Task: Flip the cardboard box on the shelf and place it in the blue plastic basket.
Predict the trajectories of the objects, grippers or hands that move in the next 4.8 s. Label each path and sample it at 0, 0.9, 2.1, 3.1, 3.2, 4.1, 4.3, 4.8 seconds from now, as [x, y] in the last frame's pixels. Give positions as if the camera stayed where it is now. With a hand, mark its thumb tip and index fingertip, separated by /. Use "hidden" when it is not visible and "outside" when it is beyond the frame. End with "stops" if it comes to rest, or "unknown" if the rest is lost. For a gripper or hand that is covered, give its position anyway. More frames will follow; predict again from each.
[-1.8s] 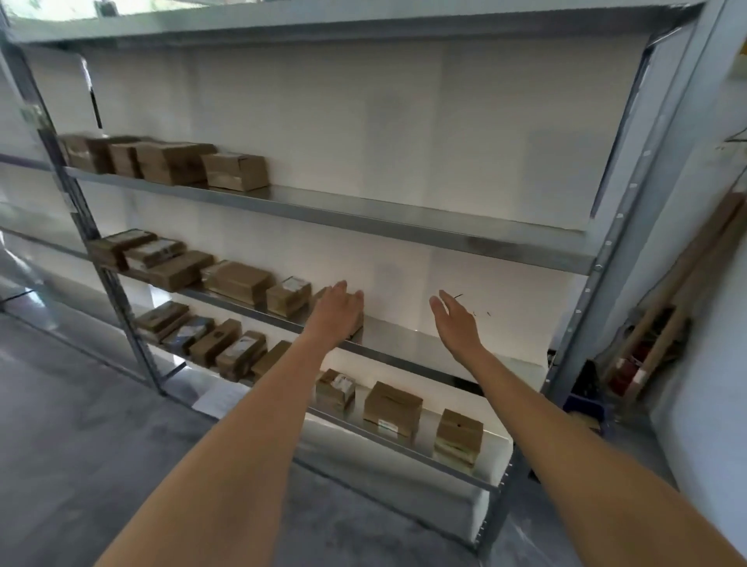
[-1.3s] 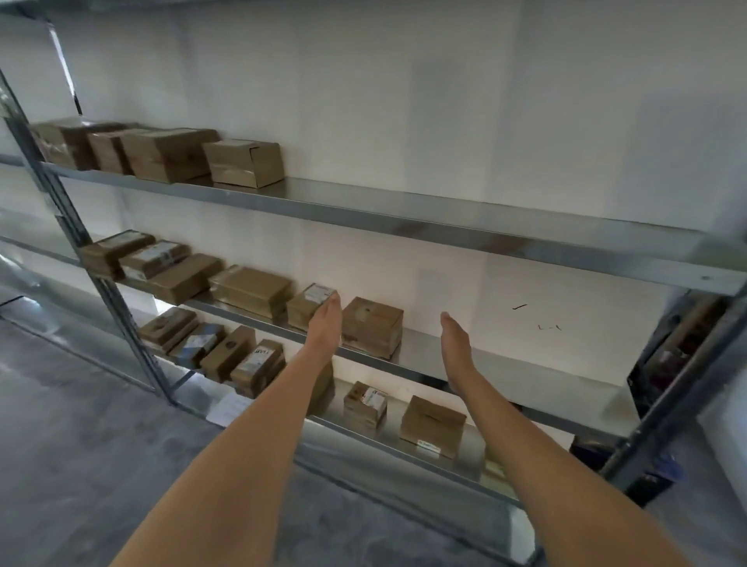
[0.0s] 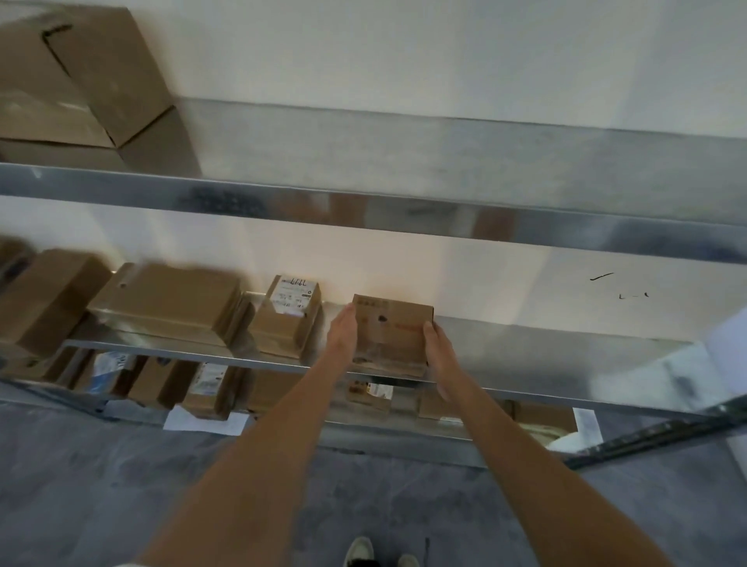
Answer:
small cardboard box with handwritten label: [392, 333] [408, 325] [411, 321] [620, 443] [667, 478] outside outside outside
left hand: [351, 303]/[367, 315] [374, 314]/[378, 302] [385, 311]/[376, 294] [589, 400]/[604, 401] [637, 428]/[656, 434] outside outside outside
right hand: [426, 318]/[419, 321] [444, 324]/[449, 316] [442, 324]/[447, 312] [666, 477]/[681, 470] [722, 521]/[737, 511] outside outside outside

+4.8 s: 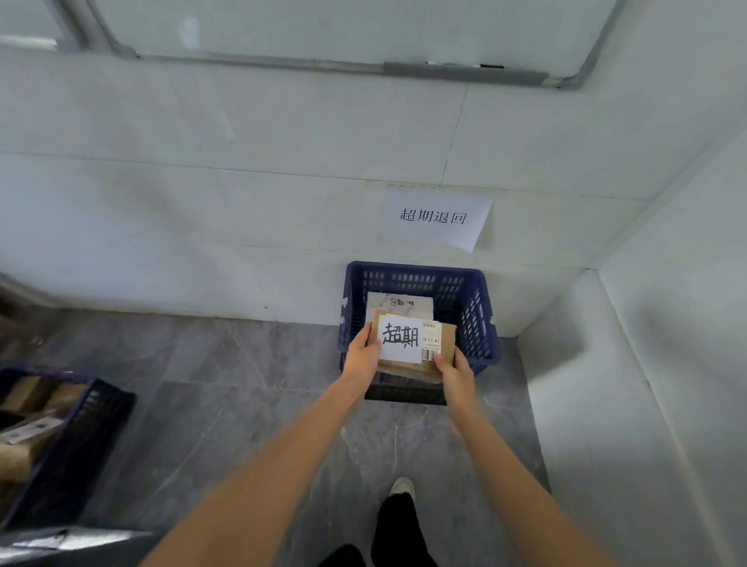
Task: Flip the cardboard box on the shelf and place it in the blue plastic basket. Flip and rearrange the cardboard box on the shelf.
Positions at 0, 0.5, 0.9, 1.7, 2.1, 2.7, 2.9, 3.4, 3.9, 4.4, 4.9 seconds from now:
small cardboard box with handwritten label: [413, 345] [401, 313] [392, 328] [380, 340] [380, 340] [381, 320] [381, 320] hidden hidden hidden hidden
left hand: [376, 340]/[374, 324] [373, 297]/[384, 312] [368, 309]/[376, 323] [357, 326]/[371, 329] [357, 322]/[370, 331] [363, 299]/[354, 304] [360, 306]/[345, 303] [90, 431]/[41, 426] unknown
right hand: [436, 354]/[442, 342] [427, 306]/[425, 311] [415, 320]/[409, 328] [393, 343]/[398, 341] [393, 342]/[402, 340] [404, 299]/[406, 303] [390, 301]/[393, 293] [213, 350]/[216, 323] outside unknown

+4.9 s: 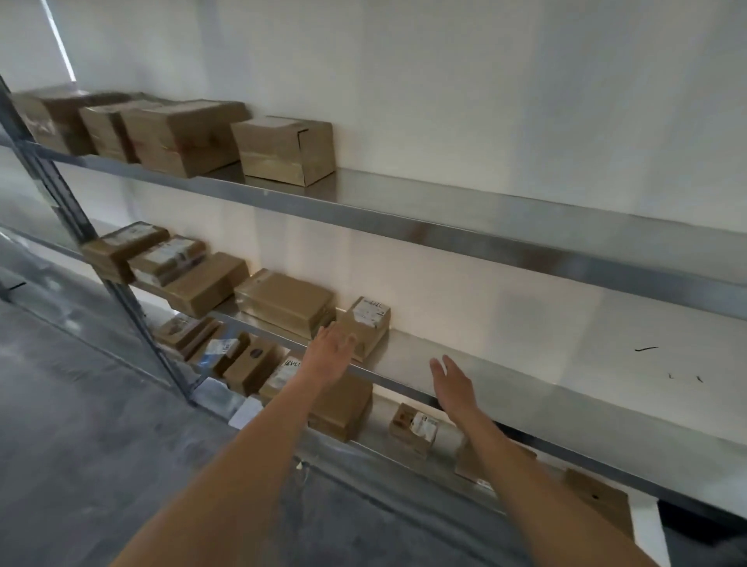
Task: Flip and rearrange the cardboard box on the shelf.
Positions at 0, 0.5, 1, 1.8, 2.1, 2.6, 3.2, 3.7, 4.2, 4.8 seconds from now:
small narrow cardboard box with shipping label: [364, 325] [364, 325] [365, 327] [373, 318] [379, 321] [372, 323] [369, 335] stops
left hand: [354, 333]/[345, 329] [340, 301]/[343, 309] [355, 300]/[361, 318] [354, 287]/[363, 304] [364, 293]/[376, 297] [353, 299]/[367, 306] [352, 318]/[362, 323] [267, 273]/[274, 269] [251, 271]/[259, 281] [247, 265]/[260, 284]
right hand: [432, 358]/[441, 354] [402, 322]/[409, 326] [384, 315]/[385, 321] [401, 317]/[395, 315] [406, 309]/[395, 306] [399, 309]/[389, 310] [391, 320]/[381, 328] [335, 290]/[343, 289] [319, 297]/[326, 314] [316, 275]/[328, 299]

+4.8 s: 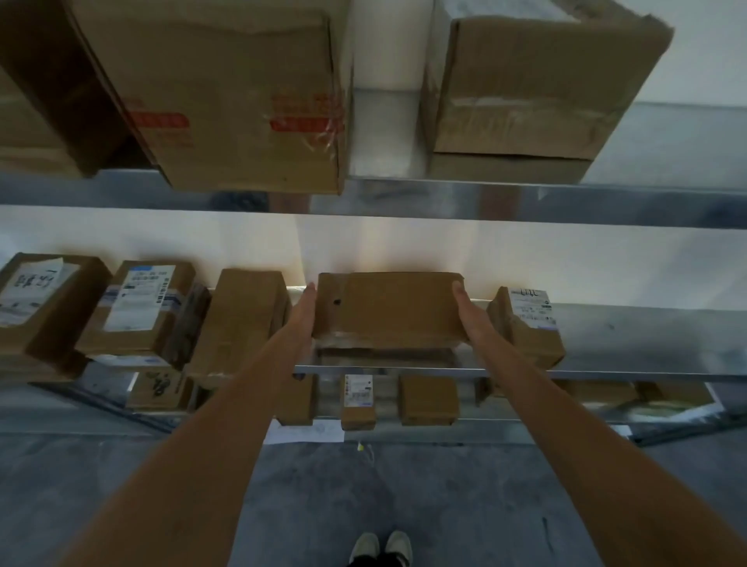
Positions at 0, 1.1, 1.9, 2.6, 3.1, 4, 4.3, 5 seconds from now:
wide flat taped cardboard box: [389, 310] [402, 318] [399, 325] stops
long cardboard box with handwritten label: [239, 324] [239, 324] [239, 324] [239, 324] [240, 327] [249, 309] [240, 305] [253, 329]
left hand: [313, 284]/[336, 303] [335, 310]/[332, 296] [336, 323]/[344, 306] [291, 294]/[293, 297] [210, 306]/[210, 310] [216, 297]/[218, 309] [174, 257]/[178, 266] [190, 303]/[200, 310]
right hand: [456, 277]/[454, 298] [464, 312]/[467, 304] [465, 322]/[464, 318] [429, 273]/[435, 258] [262, 309]/[273, 306] [234, 322]/[281, 290] [247, 338]/[271, 289] [291, 317]/[301, 316]

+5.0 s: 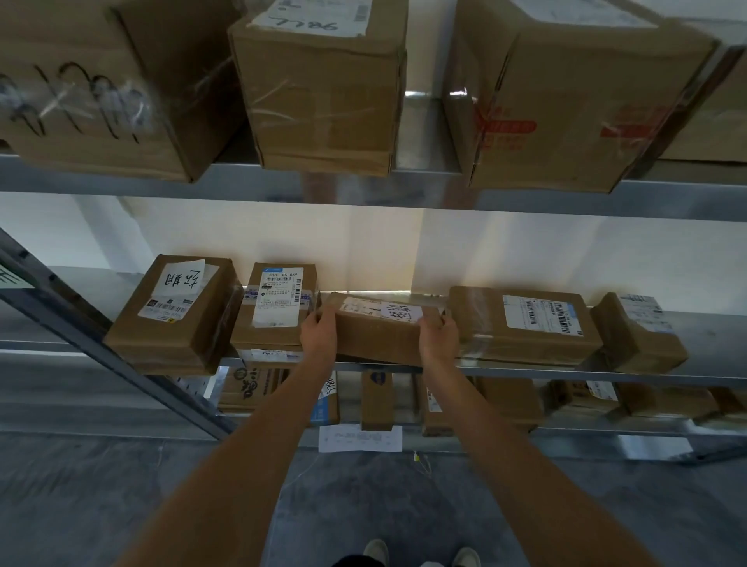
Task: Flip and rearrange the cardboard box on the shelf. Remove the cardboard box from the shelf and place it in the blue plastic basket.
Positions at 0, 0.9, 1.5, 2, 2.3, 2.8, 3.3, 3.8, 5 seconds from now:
long cardboard box with handwritten label: [379, 329] [400, 318] [653, 393] outside outside outside outside outside outside
left hand: [331, 303]/[330, 310] [343, 303]/[340, 301] [563, 341]/[568, 345] outside outside outside outside outside outside
right hand: [424, 317]/[428, 317] [453, 321]/[454, 315] [733, 422]/[717, 400] outside outside outside outside outside outside

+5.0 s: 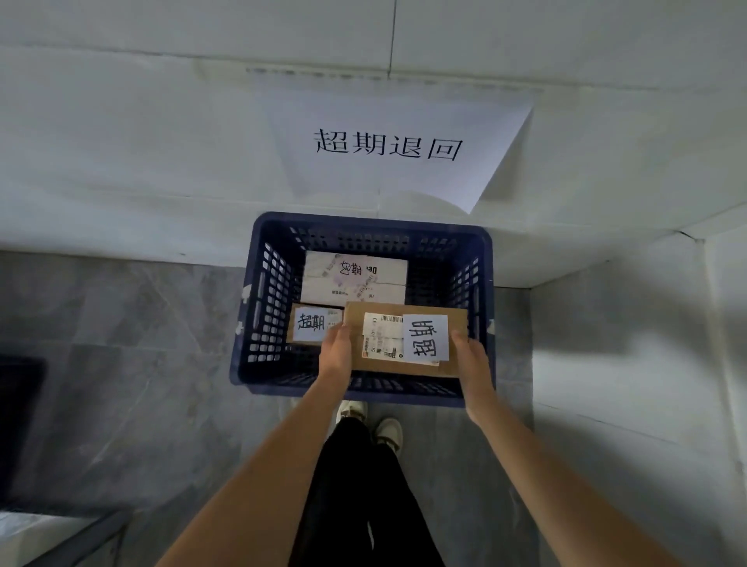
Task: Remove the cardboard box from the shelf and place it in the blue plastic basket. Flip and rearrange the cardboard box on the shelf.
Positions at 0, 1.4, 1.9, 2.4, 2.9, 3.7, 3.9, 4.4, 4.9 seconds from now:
left hand: [343, 325]/[346, 324] [364, 327]/[354, 326] [374, 314]/[363, 313] [360, 252]/[341, 238] [23, 461]/outside unknown
right hand: [449, 328]/[443, 339] [435, 338]/[420, 339] [436, 319]/[422, 328] [414, 261]/[424, 253] [189, 387]/[234, 240] unknown

